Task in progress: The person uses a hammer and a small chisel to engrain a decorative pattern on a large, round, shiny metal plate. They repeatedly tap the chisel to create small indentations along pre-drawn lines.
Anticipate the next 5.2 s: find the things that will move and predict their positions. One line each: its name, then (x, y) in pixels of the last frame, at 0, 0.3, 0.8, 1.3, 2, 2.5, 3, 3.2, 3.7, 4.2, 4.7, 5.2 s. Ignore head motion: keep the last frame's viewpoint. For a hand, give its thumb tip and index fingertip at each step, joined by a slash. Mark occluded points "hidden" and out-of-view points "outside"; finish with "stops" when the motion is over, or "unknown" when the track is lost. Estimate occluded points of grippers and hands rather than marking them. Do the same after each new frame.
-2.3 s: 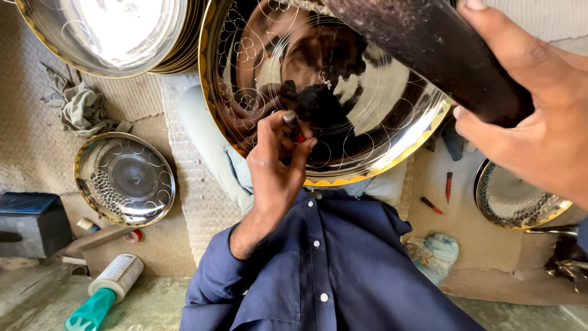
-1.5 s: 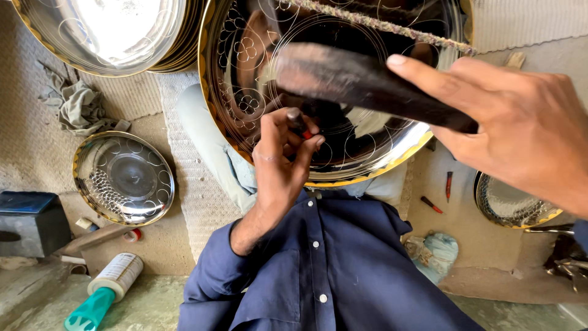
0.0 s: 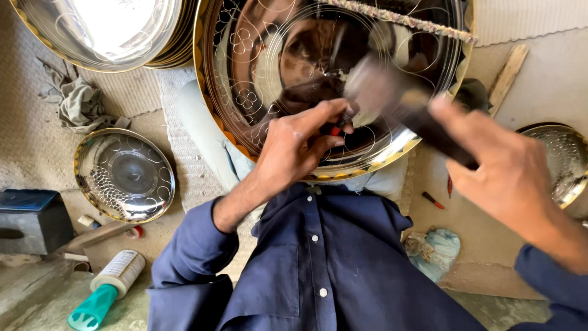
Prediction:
dark wooden mallet: (411, 110) (441, 141) (457, 201) (453, 177) (475, 144) (377, 95) (362, 79) (370, 60) (366, 91) (400, 86) (444, 101) (409, 133)
small chisel with red band: (342, 124) (361, 140) (366, 173) (370, 153) (368, 136) (308, 119) (292, 117) (293, 120) (303, 122) (322, 111) (348, 117) (354, 133)
left hand: (340, 140)/(350, 103) (347, 150)/(376, 124) (344, 175)/(386, 171) (353, 159)/(396, 147) (343, 143)/(381, 121) (314, 123)/(301, 93) (312, 123)/(290, 108) (313, 125)/(289, 110) (316, 126)/(294, 110) (329, 128)/(322, 97) (341, 134)/(355, 101) (341, 141)/(370, 113)
right hand: (453, 160)/(438, 98) (430, 183)/(463, 132) (411, 196)/(431, 187) (423, 194)/(484, 183) (433, 173)/(470, 146) (455, 117)/(413, 61) (453, 105)/(384, 54) (475, 79)/(414, 20) (467, 103)/(387, 62) (470, 124)/(429, 59) (457, 155)/(459, 101) (432, 167)/(461, 122)

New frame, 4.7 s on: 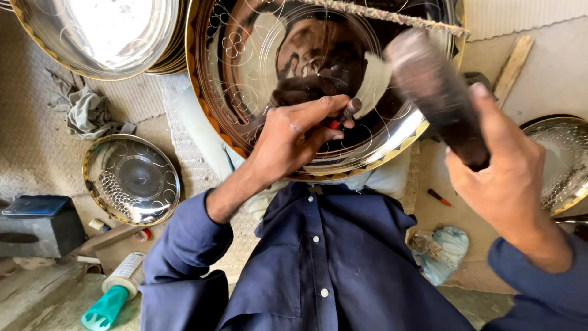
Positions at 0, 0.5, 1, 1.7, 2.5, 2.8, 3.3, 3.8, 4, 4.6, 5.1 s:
dark wooden mallet: (439, 99) (406, 132) (432, 120) (380, 82) (434, 145) (500, 187) (513, 225) (459, 190) (453, 193) (407, 162) (408, 183)
small chisel with red band: (342, 118) (349, 133) (310, 114) (313, 119) (363, 143) (370, 163) (371, 168) (366, 121) (350, 127) (351, 142) (361, 158)
left hand: (336, 135)/(348, 101) (336, 142)/(364, 113) (322, 131)/(308, 91) (324, 131)/(308, 99) (350, 153)/(383, 126) (342, 163)/(395, 155) (351, 166)/(399, 167) (348, 137)/(381, 111) (341, 144)/(367, 110) (339, 154)/(372, 127) (342, 165)/(386, 158)
right hand: (455, 154)/(453, 99) (430, 166)/(457, 120) (439, 155)/(465, 116) (457, 116)/(413, 51) (443, 180)/(469, 136) (426, 196)/(470, 174) (439, 208)/(520, 214) (413, 196)/(461, 186) (406, 188)/(469, 176) (421, 197)/(449, 181) (395, 203)/(433, 187)

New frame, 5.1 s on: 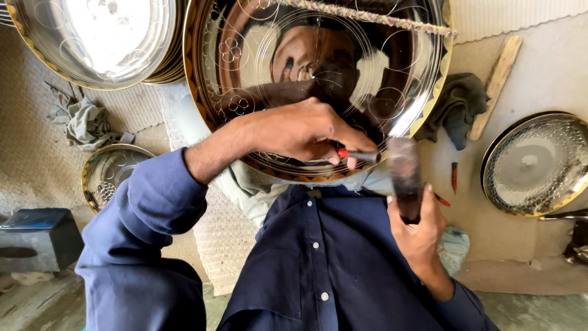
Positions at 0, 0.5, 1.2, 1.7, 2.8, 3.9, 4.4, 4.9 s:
dark wooden mallet: (405, 179) (399, 179) (407, 100) (406, 44) (430, 85) (444, 95) (405, 163) (424, 154)
small chisel with red band: (356, 154) (350, 160) (318, 118) (292, 125) (295, 123) (327, 125) (344, 151) (308, 118)
left hand: (338, 162)/(380, 153) (334, 163)/(377, 157) (313, 131)/(319, 96) (300, 134)/(284, 108) (306, 140)/(293, 101) (319, 145)/(332, 100) (327, 163)/(364, 140) (310, 142)/(312, 102)
right hand: (393, 200)/(430, 182) (406, 200)/(448, 193) (434, 145)/(445, 87) (441, 115)/(406, 44) (426, 158)/(464, 84) (432, 167)/(461, 97) (399, 203)/(427, 164) (409, 187)/(448, 156)

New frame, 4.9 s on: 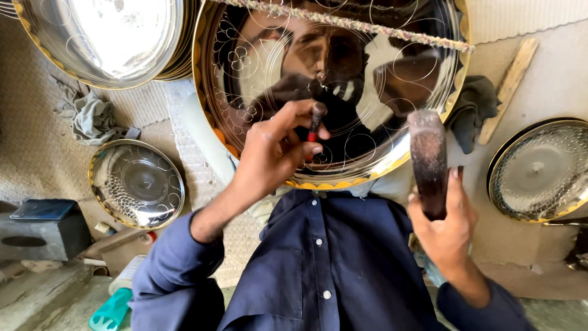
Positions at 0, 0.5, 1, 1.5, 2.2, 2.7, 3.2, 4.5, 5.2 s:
dark wooden mallet: (429, 164) (403, 120) (375, 112) (347, 91) (422, 131) (399, 176) (513, 146) (431, 129) (361, 108)
small chisel with red band: (314, 127) (317, 135) (303, 132) (280, 137) (335, 143) (345, 167) (329, 140) (328, 134) (291, 136)
left hand: (315, 151)/(319, 111) (309, 150)/(320, 112) (305, 145)/(299, 107) (295, 146)/(273, 123) (324, 163)/(341, 124) (324, 168)/(366, 150) (321, 158)/(340, 122) (319, 156)/(334, 116) (303, 148)/(285, 122)
right hand: (413, 196)/(454, 167) (429, 173)/(437, 119) (442, 146)/(395, 94) (427, 124)/(364, 65) (432, 187)/(440, 121) (398, 213)/(435, 170) (433, 198)/(513, 145) (439, 177)/(471, 110) (427, 134)/(378, 84)

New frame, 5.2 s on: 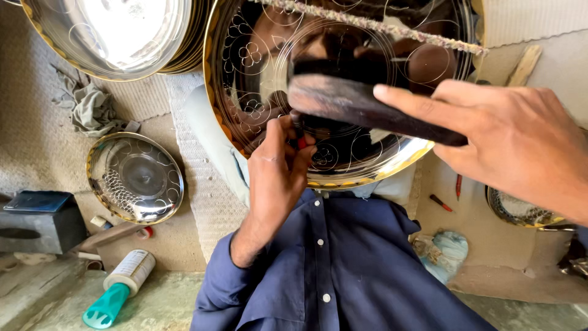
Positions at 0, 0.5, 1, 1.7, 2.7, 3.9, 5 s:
dark wooden mallet: (372, 109) (387, 61) (373, 114) (431, 159) (371, 113) (350, 73) (477, 199)
small chisel with red band: (299, 134) (293, 134) (305, 137) (355, 154) (301, 138) (294, 138) (363, 155)
left hand: (310, 147)/(293, 119) (309, 144)/(286, 123) (315, 148)/(299, 120) (338, 165)/(370, 137) (309, 152)/(295, 114) (312, 151)/(287, 126) (355, 169)/(385, 148)
right hand: (438, 137)/(392, 85) (452, 109)/(433, 42) (441, 142)/(393, 83) (431, 204)/(453, 148) (428, 139)/(396, 90) (419, 122)/(364, 65) (424, 194)/(449, 186)

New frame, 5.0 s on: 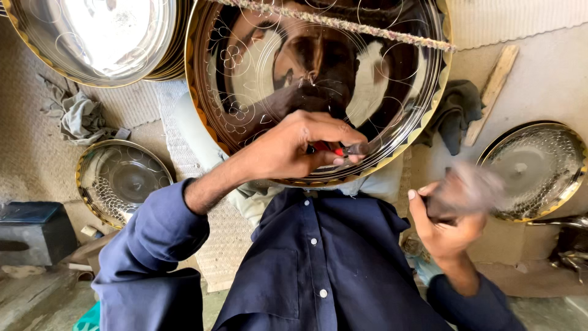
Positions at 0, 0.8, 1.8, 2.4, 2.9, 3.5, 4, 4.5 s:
dark wooden mallet: (462, 191) (504, 238) (408, 209) (419, 197) (423, 179) (458, 77) (404, 124) (414, 150)
small chisel with red band: (348, 151) (356, 170) (350, 190) (359, 177) (353, 150) (315, 130) (339, 136) (347, 144)
left hand: (341, 166)/(368, 143) (338, 179)/(376, 164) (336, 199)/(374, 194) (340, 181)/(381, 175) (350, 160)/(373, 137) (326, 149)/(312, 116) (337, 154)/(346, 114) (338, 156)/(359, 121)
right hand: (412, 189)/(434, 179) (441, 226)/(523, 225) (409, 222)/(436, 218) (422, 216)/(455, 208) (412, 210)/(446, 179) (441, 143)/(470, 74) (449, 169)/(435, 108) (430, 188)/(439, 140)

